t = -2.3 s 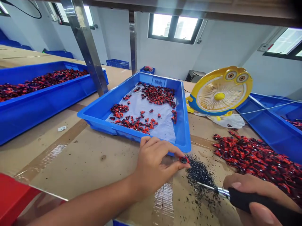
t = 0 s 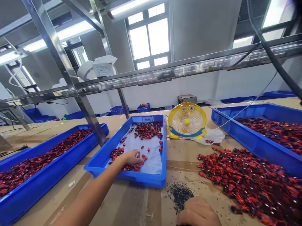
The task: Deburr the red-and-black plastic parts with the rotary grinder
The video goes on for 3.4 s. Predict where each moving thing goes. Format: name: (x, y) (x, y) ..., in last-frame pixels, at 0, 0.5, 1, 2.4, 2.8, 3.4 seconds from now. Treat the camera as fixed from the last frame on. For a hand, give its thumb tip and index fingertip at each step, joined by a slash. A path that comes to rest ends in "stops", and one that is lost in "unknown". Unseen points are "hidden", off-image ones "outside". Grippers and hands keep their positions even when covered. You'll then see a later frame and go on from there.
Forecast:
black rotary grinder: hidden hidden outside (194, 218) (190, 215) (189, 213)
red-and-black plastic part: hidden hidden (147, 149) (160, 196) (161, 197) (163, 202)
left hand: (140, 154)/(139, 150) (143, 154)/(143, 151) (146, 146)/(148, 144) (164, 200)/(167, 193) (163, 200)/(164, 191) (166, 205)/(168, 200)

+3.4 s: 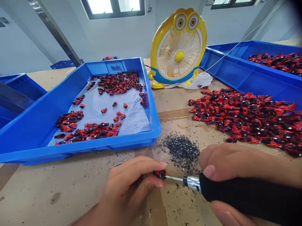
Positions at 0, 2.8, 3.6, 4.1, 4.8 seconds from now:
black rotary grinder: (243, 196) (232, 209) (241, 212) (243, 211) (239, 206)
red-and-black plastic part: (161, 174) (165, 179) (169, 181) (165, 178) (165, 176)
left hand: (168, 178)/(169, 169) (171, 184)/(174, 172) (173, 187)/(170, 183) (169, 184)/(168, 173) (172, 181)/(170, 174)
right hand: (200, 189)/(203, 178) (193, 183)/(203, 196) outside/(195, 208) (190, 203)/(203, 196) (190, 193)/(198, 190)

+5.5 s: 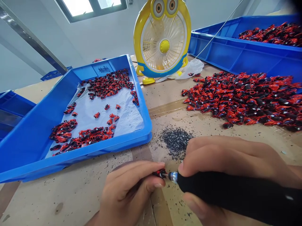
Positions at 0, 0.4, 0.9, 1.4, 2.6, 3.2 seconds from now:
black rotary grinder: (229, 191) (226, 189) (231, 188) (241, 192) (228, 194) (229, 196)
left hand: (166, 174)/(167, 168) (166, 180)/(169, 172) (164, 173)/(163, 167) (159, 176)/(161, 168) (168, 182)/(166, 173) (168, 180)/(167, 173)
right hand: (179, 190)/(189, 182) (181, 190)/(186, 177) (187, 199)/(195, 182) (190, 199)/(202, 182) (191, 175)/(194, 186) (190, 181)/(191, 182)

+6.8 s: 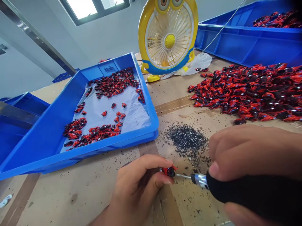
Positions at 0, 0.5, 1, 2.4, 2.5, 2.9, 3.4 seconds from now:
black rotary grinder: hidden (250, 195) (246, 197) (244, 192) (242, 191) (245, 191) (241, 188)
red-and-black plastic part: (169, 171) (171, 173) (172, 174) (173, 176) (171, 174) (173, 177) (172, 174)
left hand: (173, 173)/(173, 167) (178, 177)/(175, 169) (181, 179)/(179, 169) (179, 179)/(178, 171) (177, 178)/(176, 169) (180, 180)/(177, 172) (178, 176)/(176, 169)

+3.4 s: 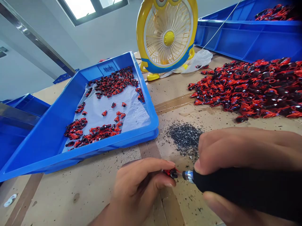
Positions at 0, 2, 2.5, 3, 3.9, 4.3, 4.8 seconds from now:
black rotary grinder: (242, 187) hidden (258, 186) (251, 185) (242, 184) (241, 184) (240, 181)
left hand: (178, 175)/(175, 168) (165, 172)/(168, 165) (172, 176)/(174, 165) (174, 174)/(177, 168) (173, 172)/(177, 169) stops

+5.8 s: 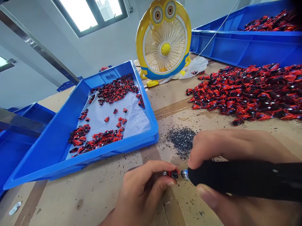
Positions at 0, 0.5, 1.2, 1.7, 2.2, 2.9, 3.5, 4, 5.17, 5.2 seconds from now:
black rotary grinder: (236, 178) (237, 179) (238, 181) (260, 179) (260, 183) hidden (250, 178) hidden (243, 185) (244, 185)
red-and-black plastic part: (173, 175) (174, 176) (174, 175) (174, 177) (172, 175) (168, 168) (152, 160) (163, 175) (166, 175) (166, 175)
left hand: (170, 173)/(176, 172) (172, 176)/(177, 171) (172, 174)/(178, 174) (172, 176)/(176, 173) (168, 174)/(174, 171) (166, 171)/(169, 167) (155, 159)/(163, 155) (172, 181)/(168, 169) (177, 181)/(166, 169) (177, 182)/(167, 169)
right hand: (196, 175)/(193, 171) (200, 175)/(199, 176) (197, 179)/(200, 176) (185, 184)/(196, 166) (192, 192)/(207, 170) (226, 183)/(219, 169) (228, 184)/(221, 170) unknown

